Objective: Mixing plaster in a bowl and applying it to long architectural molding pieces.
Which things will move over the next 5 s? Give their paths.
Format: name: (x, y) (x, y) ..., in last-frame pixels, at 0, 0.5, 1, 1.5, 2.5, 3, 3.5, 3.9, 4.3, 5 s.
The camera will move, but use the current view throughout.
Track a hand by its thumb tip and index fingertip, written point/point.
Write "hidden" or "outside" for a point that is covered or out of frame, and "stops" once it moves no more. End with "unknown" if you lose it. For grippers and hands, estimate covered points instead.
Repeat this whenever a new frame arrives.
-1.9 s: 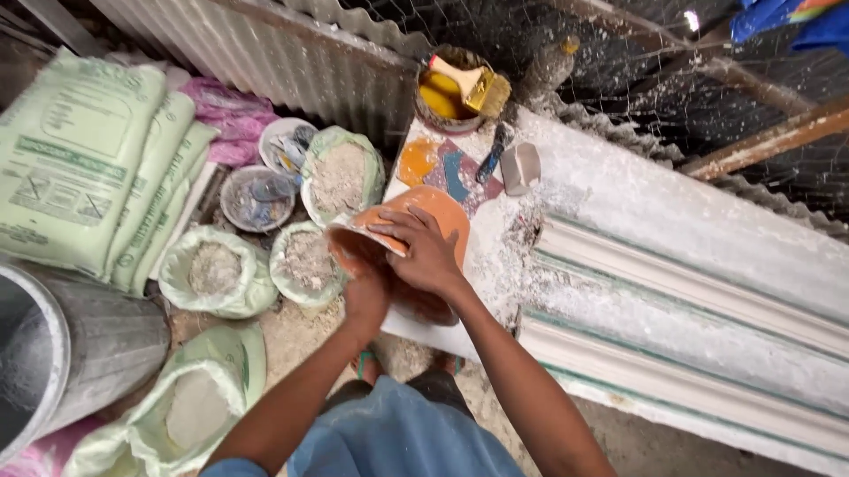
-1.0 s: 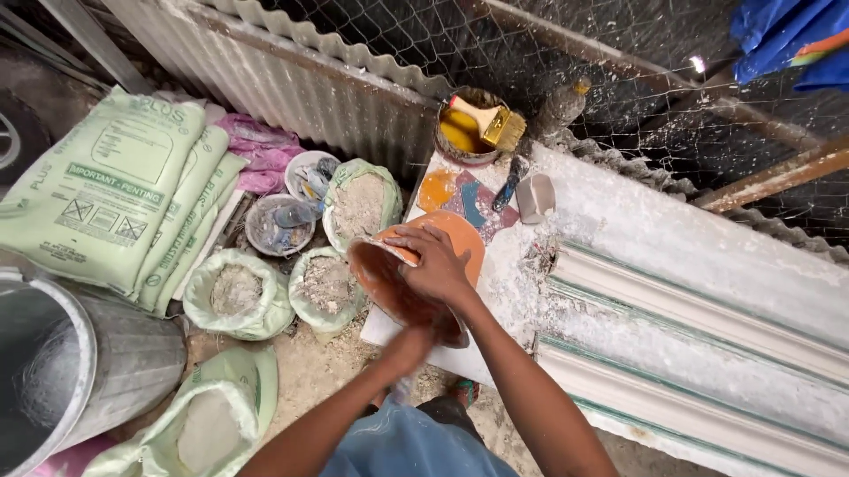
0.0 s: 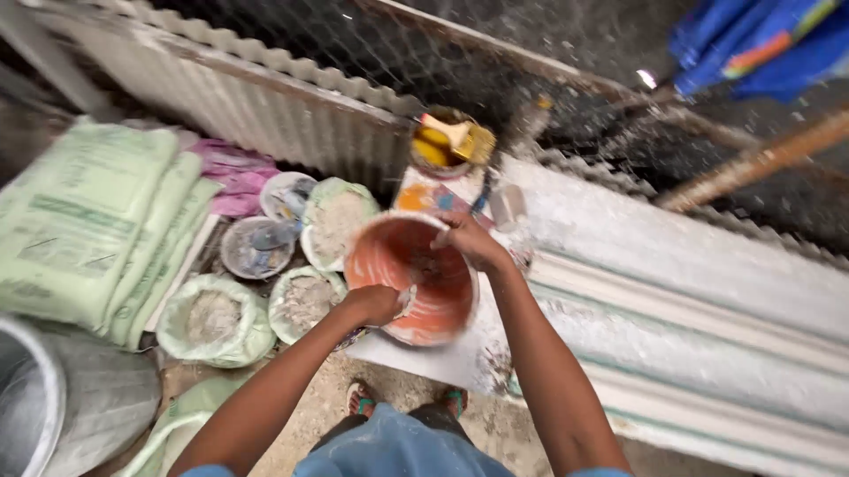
orange plastic bucket: (411, 278) (438, 272) (435, 302) (426, 302) (396, 298) (428, 282) (482, 292) (484, 290) (491, 295) (491, 295)
putty knife with purple and yellow handle: (387, 311) (449, 315) (481, 315) (435, 401) (403, 334) (386, 298) (356, 294) (364, 313) (354, 285) (402, 329)
left hand: (404, 304)/(393, 306) (451, 326)/(447, 319) (480, 290)/(487, 308) (463, 351)/(460, 358) (384, 298)/(382, 301) (399, 285)/(403, 275) (366, 330)/(358, 307) (387, 344)/(376, 321) (361, 292)/(331, 275) (416, 332)/(391, 317)
right hand: (431, 247)/(417, 217) (492, 281)/(516, 264) (490, 275)/(484, 255) (466, 279)/(459, 253) (397, 254)/(389, 235) (464, 248)/(466, 238) (532, 304)/(536, 288) (530, 296)/(532, 278) (537, 301)/(528, 286) (539, 296)/(532, 276)

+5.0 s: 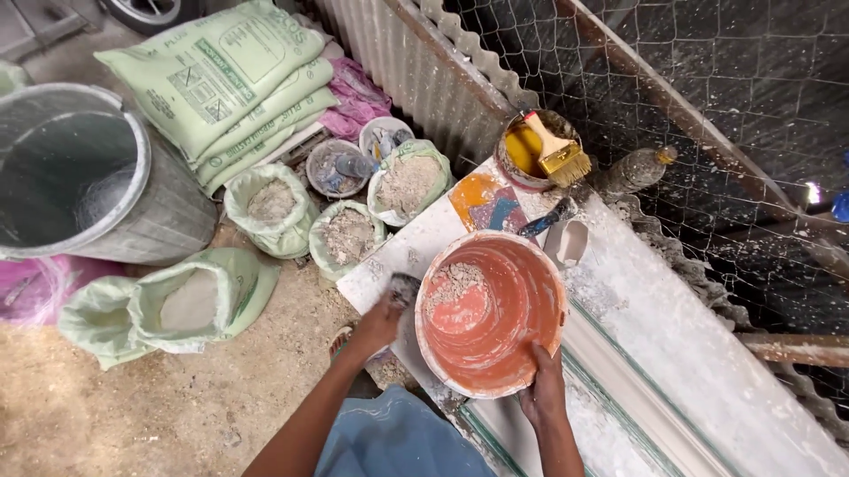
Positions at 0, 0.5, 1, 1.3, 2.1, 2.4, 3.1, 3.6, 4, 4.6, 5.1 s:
orange plastic bucket: (490, 314) (484, 315) (472, 326) (488, 326) (204, 161) (204, 109) (208, 79) (335, 93) (401, 268) (469, 333) (446, 281)
putty knife with purple and yellow handle: (397, 297) (349, 264) (429, 214) (470, 226) (470, 225) (470, 225) (470, 225) (470, 225) (470, 225) (468, 222) (458, 283)
left hand: (400, 303)/(390, 278) (336, 269)/(337, 260) (422, 232)/(431, 216) (438, 253)/(453, 240) (57, 154)/(116, 154) (76, 65)/(115, 79) (205, 32)/outside (221, 74)/(238, 72) (362, 199)/(380, 204) (440, 253)/(452, 227) (437, 292)/(444, 296)
right hand: (534, 342)/(541, 322) (527, 343)/(535, 322) (503, 374)/(515, 353) (525, 380)/(516, 375) (305, 136)/(299, 147) (292, 133)/(283, 153) (313, 119)/(296, 123) (438, 128)/(420, 116) (466, 294)/(485, 265) (519, 379)/(540, 360) (509, 294)/(528, 282)

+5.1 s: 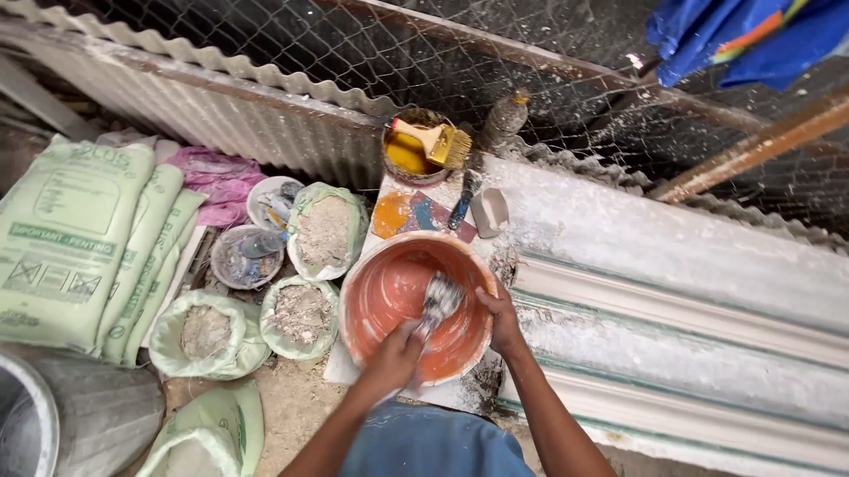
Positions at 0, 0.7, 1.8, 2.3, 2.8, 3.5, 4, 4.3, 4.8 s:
orange plastic bucket: (418, 309) (498, 282) (310, 203) (319, 204) stops
putty knife with purple and yellow handle: (432, 314) (372, 314) (404, 271) (404, 271) (404, 271) (404, 271) (404, 271) (404, 271) (405, 237)
small grey plastic scoop: (490, 212) (490, 212) (490, 212) (490, 212) (485, 210) (315, 223) (317, 230) (333, 213) (333, 213)
left hand: (420, 333)/(427, 329) (375, 323)/(372, 301) (295, 233)/(283, 235) (312, 224)/(302, 220) (490, 239)/(489, 226) (320, 232)/(322, 233) (328, 241)/(320, 232) unknown
right hand: (476, 288)/(482, 265) (551, 288)/(564, 259) (414, 307)/(419, 287) (406, 306)/(416, 286) (477, 270)/(491, 255) (438, 267)/(453, 244) (449, 279)/(456, 259) (451, 265)/(464, 243) (452, 341)/(456, 368)

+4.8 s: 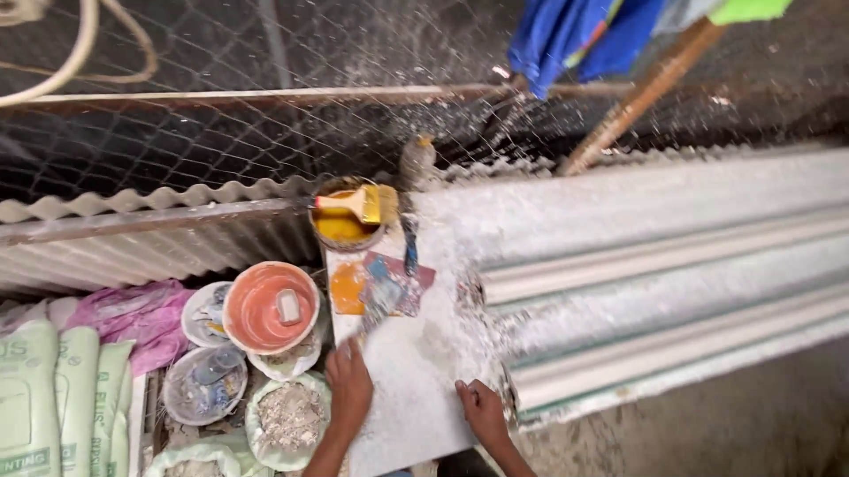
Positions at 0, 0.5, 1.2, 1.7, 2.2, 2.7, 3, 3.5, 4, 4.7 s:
putty knife with purple and yellow handle: (374, 307) (376, 288) stops
long green-edged cornice mold: (663, 245) (663, 245) (726, 251) (683, 247) (689, 247) (704, 242) (686, 250) (686, 258) (744, 248) (782, 261)
left hand: (353, 370)/(352, 339) (507, 410)/(505, 371) (480, 306)/(466, 292) (477, 290)/(456, 282) (503, 277)/(487, 273) (554, 284)/(534, 256) (613, 276)/(629, 257) (614, 274)/(629, 265) (589, 287)/(602, 281) (576, 320)/(589, 299)
right hand: (459, 384)/(473, 407) (486, 366)/(458, 356) (617, 320)/(594, 312) (648, 285)/(638, 284) (653, 264)/(646, 276) (639, 262)/(641, 277) (646, 260)/(633, 274) (781, 238)/(755, 237) (741, 272)/(750, 256) (782, 257)/(779, 267)

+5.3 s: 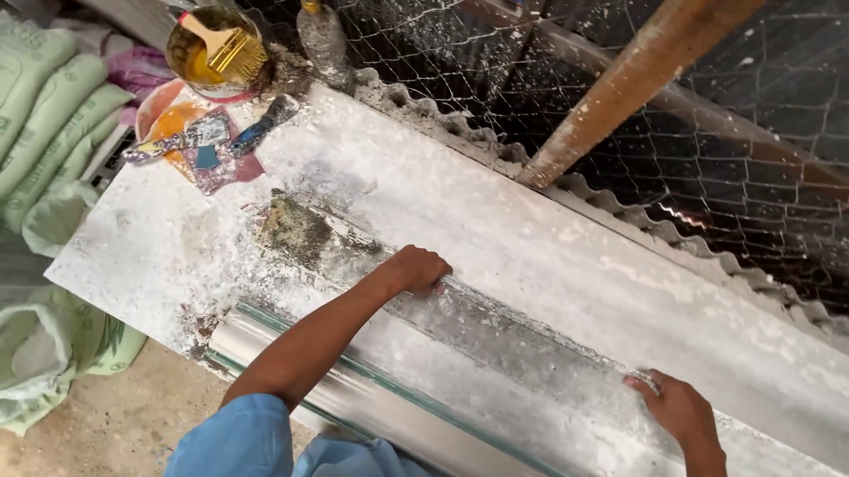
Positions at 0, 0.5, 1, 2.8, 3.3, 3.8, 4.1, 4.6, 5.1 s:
long green-edged cornice mold: (531, 358) (535, 350) (529, 330) stops
long green-edged cornice mold: (378, 404) (378, 404) (399, 417) outside outside outside outside (456, 463) (472, 440)
left hand: (434, 286)/(433, 281) (452, 281)/(453, 267) (305, 354)/(302, 322) unknown
right hand: (627, 377)/(640, 378) (630, 369)/(644, 364) (478, 424)/(498, 402) (474, 476)/outside (411, 456)/outside (376, 438)/(386, 469) (387, 448)/(400, 457) outside/(518, 474) outside/(543, 462)

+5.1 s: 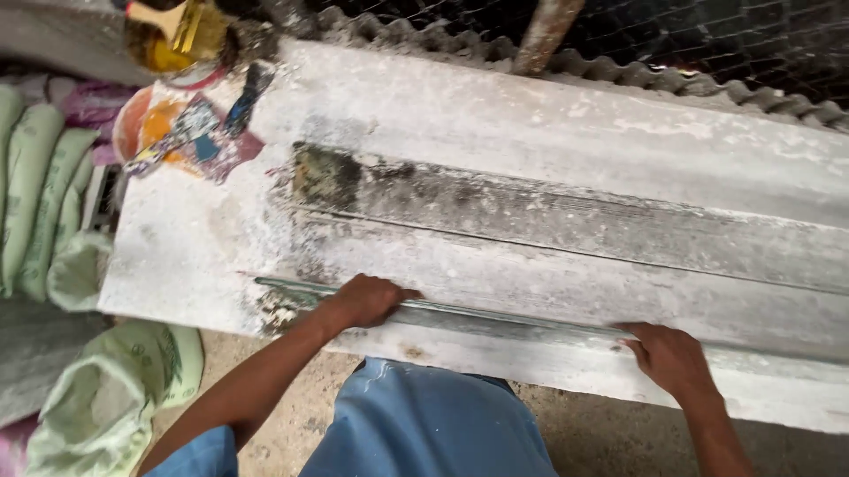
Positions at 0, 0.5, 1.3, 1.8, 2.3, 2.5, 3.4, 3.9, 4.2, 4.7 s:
long green-edged cornice mold: (544, 325) (690, 348) (567, 320) (507, 302) (440, 299) (432, 298) (441, 298) (437, 284) (442, 278) (476, 304)
right hand: (623, 342)/(614, 323) (556, 303)/(563, 290) (583, 298)/(591, 295) (497, 263)/(500, 262) (295, 248)/(302, 234) (276, 239)/(295, 232) (291, 235)/(307, 235) (295, 231)/(316, 230) stops

